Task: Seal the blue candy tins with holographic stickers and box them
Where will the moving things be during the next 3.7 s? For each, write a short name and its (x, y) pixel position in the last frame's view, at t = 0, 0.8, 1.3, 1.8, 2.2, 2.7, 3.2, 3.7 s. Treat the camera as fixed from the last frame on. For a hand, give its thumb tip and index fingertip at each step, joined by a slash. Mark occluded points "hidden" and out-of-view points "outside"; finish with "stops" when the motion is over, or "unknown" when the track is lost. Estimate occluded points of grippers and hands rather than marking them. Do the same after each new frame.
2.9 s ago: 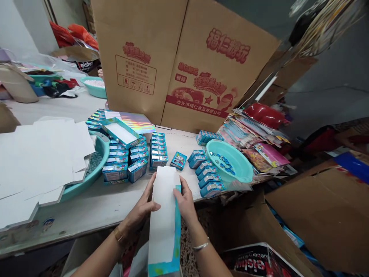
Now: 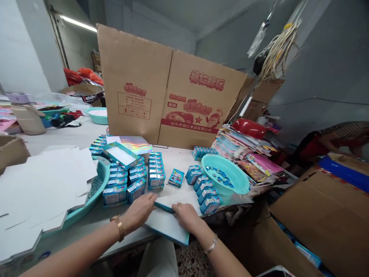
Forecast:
teal and white cardboard display tray: (168, 221) (160, 203) (163, 224) stops
row of small blue candy boxes: (207, 195) (207, 195) (207, 192) (207, 195) (170, 196) (161, 197) stops
left hand: (152, 204)/(158, 199) (183, 211)/(172, 190) (212, 212)/(194, 179) unknown
right hand: (177, 211)/(174, 209) (226, 206)/(226, 202) (217, 182)/(209, 183) (216, 187)/(208, 185) (180, 182)/(173, 179) (170, 182)/(162, 179) unknown

